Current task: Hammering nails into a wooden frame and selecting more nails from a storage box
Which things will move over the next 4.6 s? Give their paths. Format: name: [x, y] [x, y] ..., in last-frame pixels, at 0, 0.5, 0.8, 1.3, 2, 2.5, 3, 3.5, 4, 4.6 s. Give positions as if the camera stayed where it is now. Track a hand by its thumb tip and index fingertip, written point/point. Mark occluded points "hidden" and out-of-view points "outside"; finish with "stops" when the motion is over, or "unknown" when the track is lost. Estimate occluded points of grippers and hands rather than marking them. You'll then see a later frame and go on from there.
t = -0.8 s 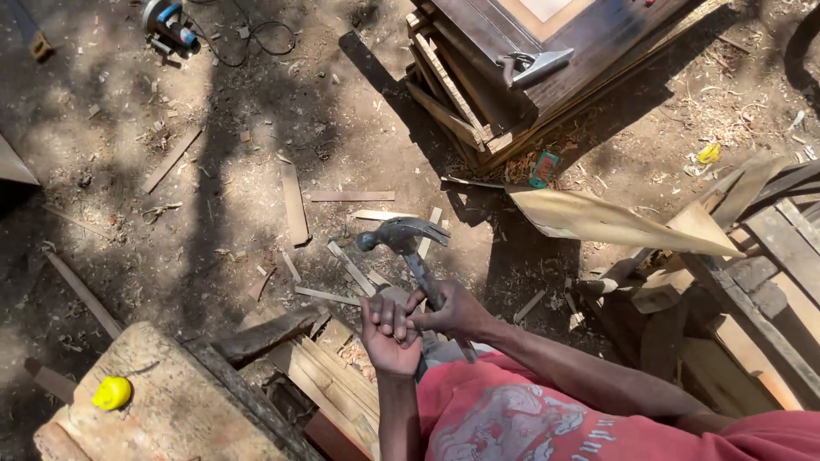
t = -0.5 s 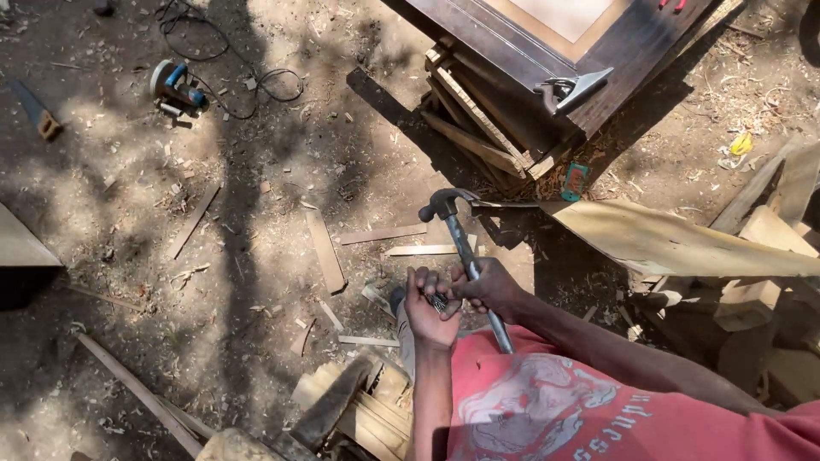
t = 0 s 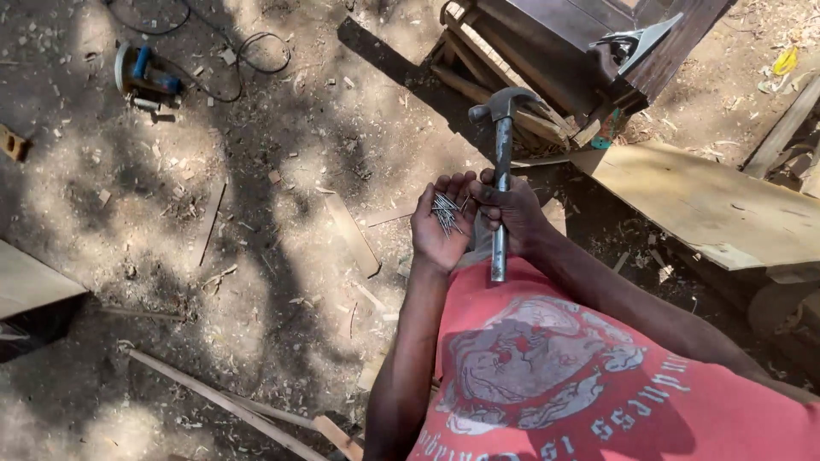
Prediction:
metal claw hammer: [502, 169] outside outside outside outside [522, 19] outside outside outside outside
bunch of small steel nails: [446, 213] [392, 34] outside outside outside outside outside stops
left hand: [431, 185]/[446, 179] outside outside outside outside outside outside outside outside outside
right hand: [469, 185]/[481, 179] outside outside outside outside [500, 15]/[494, 20] outside outside outside outside

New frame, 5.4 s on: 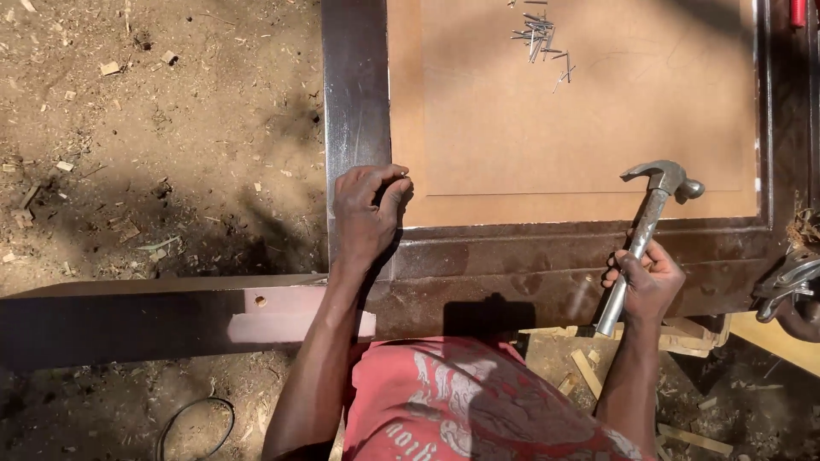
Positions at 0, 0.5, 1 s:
metal claw hammer: [644, 233] [650, 232] [573, 246]
single steel nail: [406, 175] [407, 192] [435, 199]
left hand: [407, 182]/[404, 173] [405, 192]/[407, 194] [435, 205]/[432, 191]
right hand: [619, 252]/[626, 239] [643, 243]/[640, 245] [581, 286]/[581, 229]

